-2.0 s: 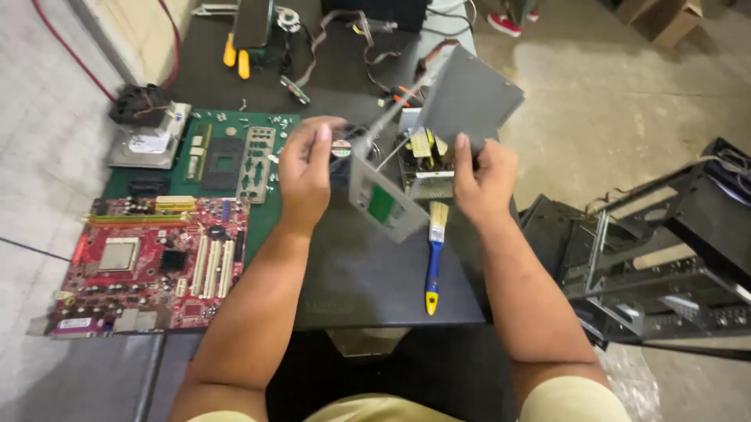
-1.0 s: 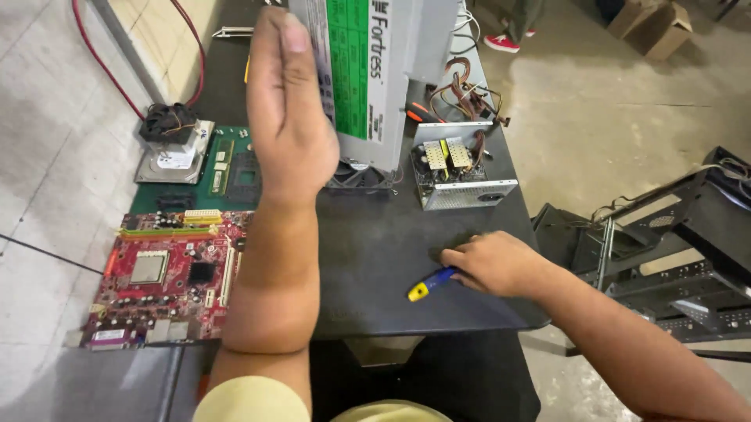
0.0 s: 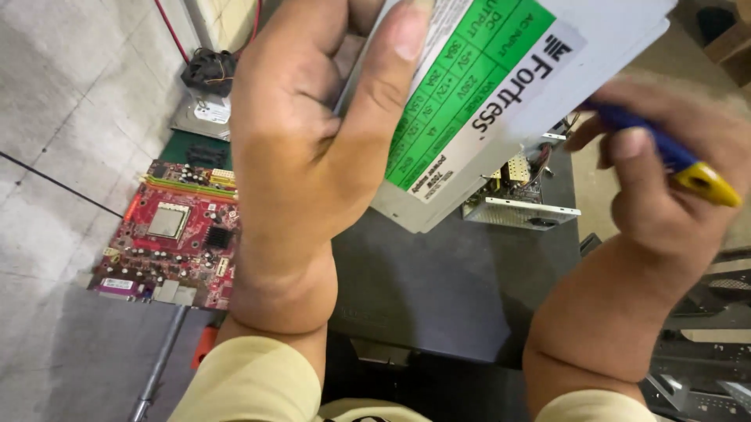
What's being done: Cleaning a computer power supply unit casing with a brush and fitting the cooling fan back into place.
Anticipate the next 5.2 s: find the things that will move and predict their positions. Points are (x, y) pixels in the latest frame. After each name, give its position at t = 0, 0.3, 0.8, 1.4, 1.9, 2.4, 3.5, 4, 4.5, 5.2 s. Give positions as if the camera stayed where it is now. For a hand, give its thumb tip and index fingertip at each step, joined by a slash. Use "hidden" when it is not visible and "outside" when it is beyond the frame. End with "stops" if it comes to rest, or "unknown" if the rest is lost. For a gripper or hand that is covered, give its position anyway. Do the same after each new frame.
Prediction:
gray metal power supply cover with green label: (493, 88) (487, 80) (515, 58) (522, 54) (528, 63) (536, 62) (517, 52) (525, 54) (513, 19) (515, 36)
paintbrush with blue and yellow handle: (628, 123) (620, 106) (581, 149) (585, 129) (649, 76) (595, 118) (618, 120) (676, 100) outside (705, 68)
left hand: (407, 23)/(406, 59) (407, 22)/(404, 67) (428, 8)/(419, 62) outside/(430, 47) outside/(440, 51) outside/(452, 48) outside/(435, 35) outside/(450, 52) outside/(444, 13) (489, 19)/(487, 60)
right hand: (620, 137)/(593, 102) (619, 113)/(596, 75) (559, 161)/(530, 146) (547, 129)/(533, 122) (618, 81)/(606, 45) (546, 112)/(531, 120) (565, 122)/(544, 101) (634, 91)/(609, 73) outside (704, 109)/(677, 57)

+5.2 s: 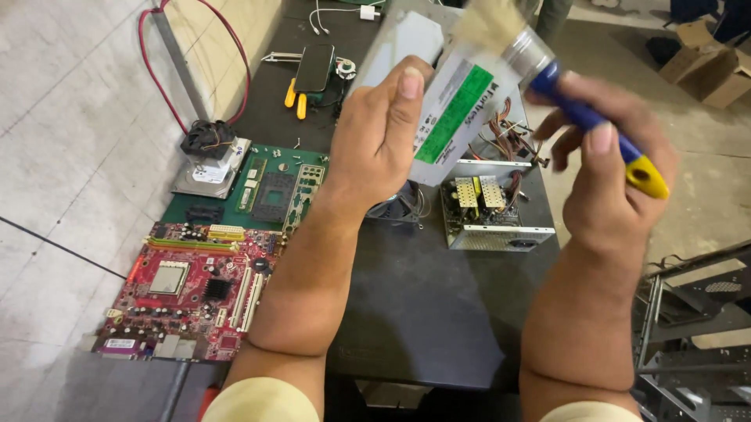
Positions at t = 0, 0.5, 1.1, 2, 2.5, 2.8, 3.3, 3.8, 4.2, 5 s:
gray metal power supply cover with green label: (440, 91) (438, 79) (435, 87) (434, 85) (475, 90) (428, 94) (414, 103) (406, 88) (387, 92) (400, 67)
paintbrush with blue and yellow handle: (569, 103) (517, 167) (530, 179) (445, 195) (450, 145) (425, 147) (383, 196) (383, 176) (403, 204) (424, 142)
left hand: (412, 83)/(426, 110) (394, 67)/(407, 106) (407, 61)/(397, 93) (338, 66)/(352, 89) (392, 91)/(404, 89) (351, 75)/(384, 86) (359, 88)/(373, 115) (348, 65)/(356, 102) (353, 148)/(349, 95) (292, 46)/(331, 50)
right hand: (593, 130)/(568, 94) (547, 190)/(503, 169) (551, 186)/(513, 171) (445, 211)/(421, 183) (453, 176)/(438, 126) (425, 180)/(414, 126) (382, 222)/(368, 175) (393, 225)/(380, 170) (411, 225)/(384, 193) (424, 156)/(412, 136)

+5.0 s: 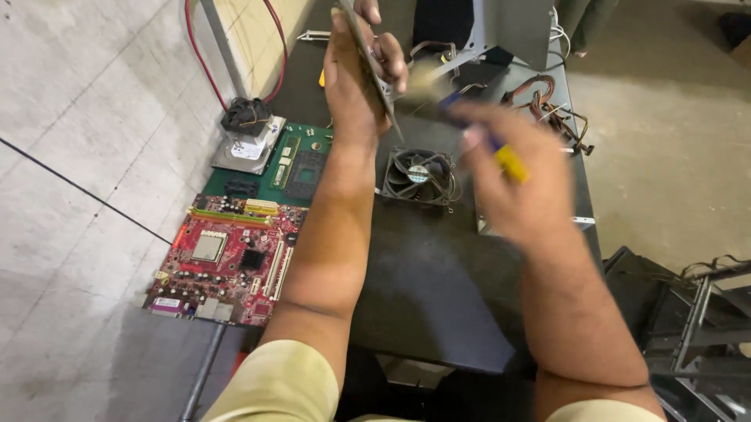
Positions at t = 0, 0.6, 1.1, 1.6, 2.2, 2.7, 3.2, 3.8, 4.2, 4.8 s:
gray metal power supply cover with green label: (446, 41) (465, 40) (523, 64) (509, 54) (534, 57) (523, 75) (491, 57) (485, 46) (473, 39) (464, 43)
paintbrush with blue and yellow handle: (467, 121) (572, 64) (649, 50) (690, 44) (636, 55) (639, 51) (563, 71) (519, 111) (627, 73) (624, 95)
left hand: (337, 18)/(375, 23) (382, 32)/(404, 14) (451, 41)/(462, 44) (482, 47)/(466, 64) (549, 150)/(541, 133) (432, 18)/(489, 44) (434, 25)/(482, 24) (417, 39)/(455, 63) (403, 29)/(425, 69) (382, 16)/(394, 69)
right hand: (467, 134)/(454, 114) (566, 88)/(573, 42) (653, 59)/(648, 32) (706, 59)/(689, 21) (601, 79)/(627, 65) (602, 93)/(627, 83) (552, 110)/(568, 53) (511, 132)/(507, 83) (622, 88)/(627, 47) (615, 121)/(609, 73)

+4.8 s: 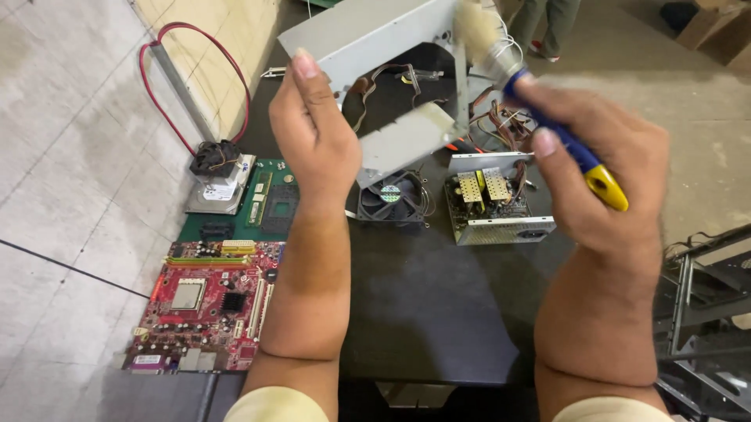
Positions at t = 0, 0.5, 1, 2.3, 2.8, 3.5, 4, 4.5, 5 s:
gray metal power supply cover with green label: (387, 80) (386, 74) (442, 103) (413, 91) (427, 86) (399, 83) (357, 67) (370, 76) (437, 141)
paintbrush with blue and yellow handle: (540, 111) (467, 160) (477, 171) (527, 135) (458, 173) (483, 199) (526, 183) (582, 133) (478, 143)
left hand: (302, 67)/(329, 109) (316, 72)/(373, 91) (359, 70)/(386, 73) (359, 61)/(377, 103) (340, 61)/(390, 67) (289, 65)/(336, 42) (245, 64)/(284, 33) (260, 55)/(288, 100) (325, 54)/(348, 96)
right hand: (536, 136)/(523, 93) (477, 191)/(455, 148) (483, 196)/(458, 162) (538, 169)/(518, 131) (458, 194)/(430, 172) (487, 211)/(457, 198) (521, 190)/(498, 189) (629, 117)/(581, 119) (498, 160)/(459, 128)

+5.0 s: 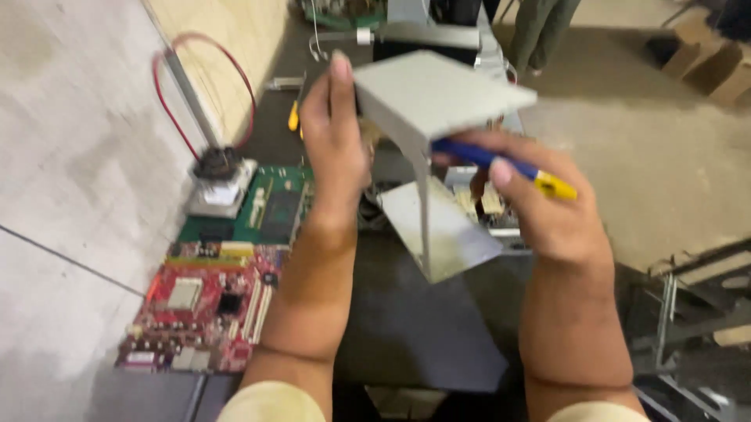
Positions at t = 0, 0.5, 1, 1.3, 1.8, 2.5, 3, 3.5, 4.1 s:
gray metal power supply cover with green label: (437, 152) (438, 153) (423, 142) (428, 104) (410, 111) (423, 136) (388, 153) (374, 148) (363, 144)
paintbrush with blue and yellow handle: (475, 155) (457, 142) (483, 132) (526, 120) (518, 167) (626, 159) (511, 133) (424, 154) (434, 150)
left hand: (337, 68)/(355, 108) (350, 56)/(382, 71) (357, 63)/(382, 84) (334, 68)/(366, 72) (316, 70)/(335, 103) (375, 86)/(376, 116) (363, 126)/(366, 136) (328, 146)/(334, 148) (278, 189)/(280, 185)
right hand: (493, 171)/(457, 140) (474, 164)/(444, 126) (524, 173)/(500, 122) (567, 158)/(547, 122) (540, 135)/(507, 152) (720, 131)/(693, 148) (521, 110)/(522, 122) (416, 159)/(414, 148) (421, 163)/(421, 140)

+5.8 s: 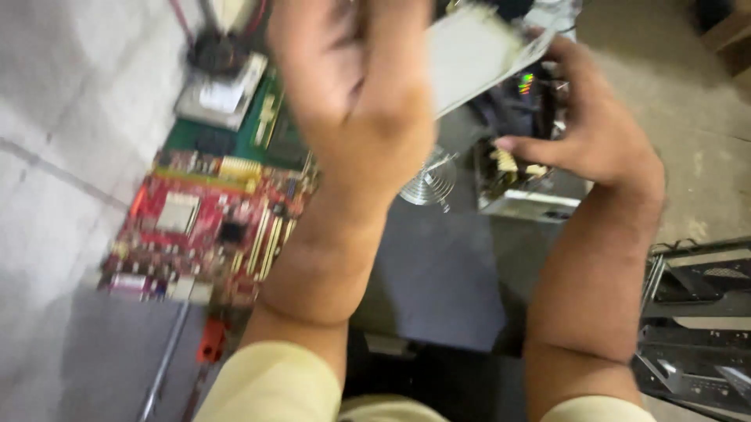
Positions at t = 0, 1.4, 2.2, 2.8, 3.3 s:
gray metal power supply cover with green label: (475, 53) (470, 31) (563, 47) (552, 55) (555, 46)
black square cooling fan: (522, 94) (646, 31) (599, 68) (565, 62) (572, 52)
left hand: outside outside outside outside (510, 4)/outside
right hand: (501, 142)/(533, 36) (560, 106)/outside (541, 143)/outside (538, 143)/outside (590, 111)/outside

